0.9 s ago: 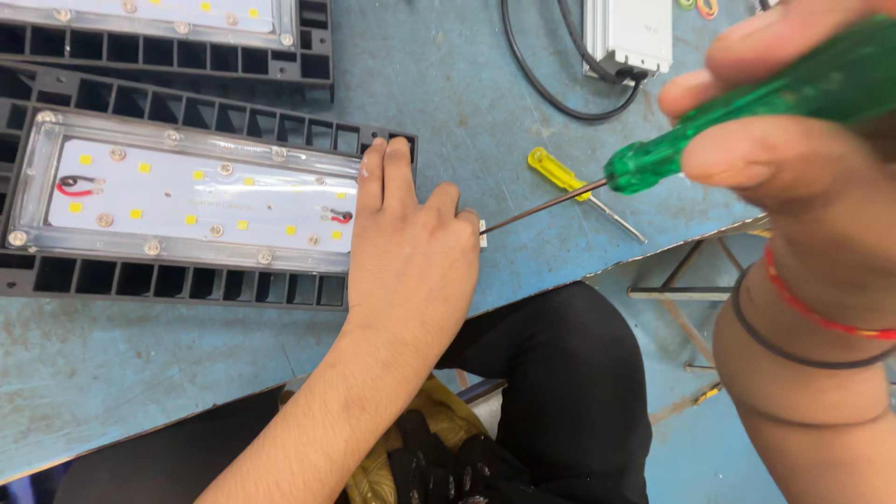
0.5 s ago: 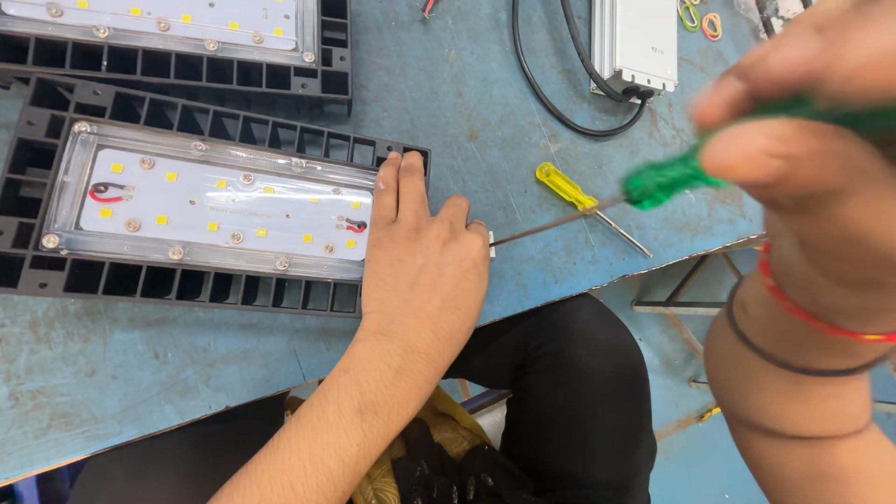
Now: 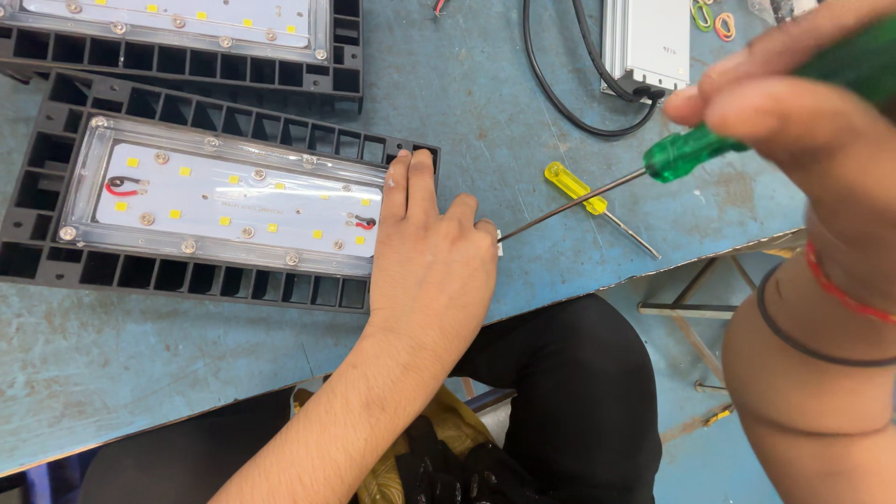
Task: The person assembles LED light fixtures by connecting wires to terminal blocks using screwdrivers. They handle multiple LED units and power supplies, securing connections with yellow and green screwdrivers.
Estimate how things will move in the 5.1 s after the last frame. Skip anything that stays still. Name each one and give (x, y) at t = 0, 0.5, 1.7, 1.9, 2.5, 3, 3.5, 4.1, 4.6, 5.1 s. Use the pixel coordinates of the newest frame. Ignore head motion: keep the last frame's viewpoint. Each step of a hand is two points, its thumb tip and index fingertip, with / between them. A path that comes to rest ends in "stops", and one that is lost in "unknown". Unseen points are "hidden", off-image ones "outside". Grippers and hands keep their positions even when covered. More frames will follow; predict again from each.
green-handled screwdriver: (693, 150) (692, 161) (684, 161) (702, 136) (686, 210) (684, 144) (886, 238) (548, 249) (535, 246) (539, 246)
left hand: (477, 245)/(466, 238) (478, 243)/(465, 238) (475, 240)/(464, 229) (473, 238)/(461, 226) (472, 243)/(465, 234) (476, 239)/(466, 220) (457, 236)/(474, 193) (480, 252)/(481, 203) (479, 256)/(478, 214) (479, 254)/(475, 219)
right hand: (721, 170)/(745, 90) (742, 162)/(767, 93) (767, 123)/(752, 75) (782, 117)/(771, 94) (765, 195)/(800, 119) (710, 174)/(727, 104) (642, 237)/(671, 159) (512, 266)/(504, 225) (504, 263)/(494, 226) (503, 266)/(494, 228)

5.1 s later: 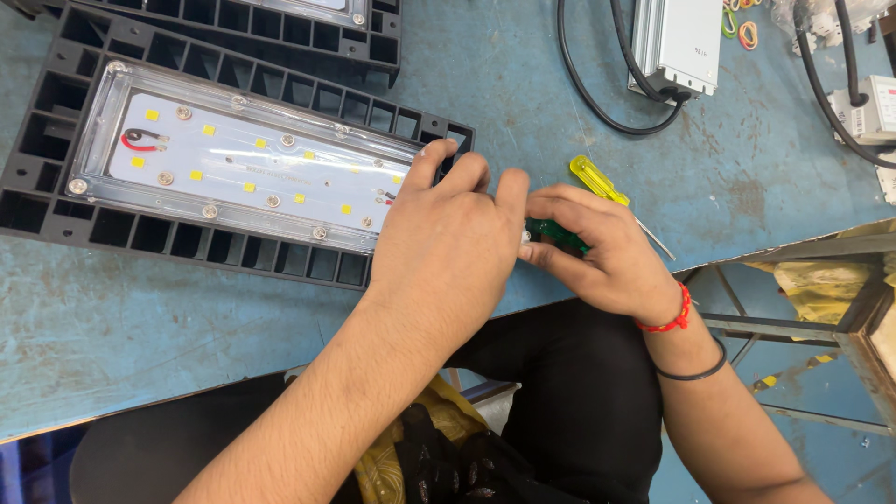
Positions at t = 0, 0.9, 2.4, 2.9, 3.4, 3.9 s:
green-handled screwdriver: (563, 238) (638, 230) (776, 216) (774, 192) (662, 245) (793, 174)
left hand: (502, 240)/(502, 203) (503, 230)/(525, 193) (503, 241)/(501, 236) stops
right hand: (524, 255)/(519, 215) (608, 232)/(600, 194) outside outside outside/(892, 193) outside/(785, 29)

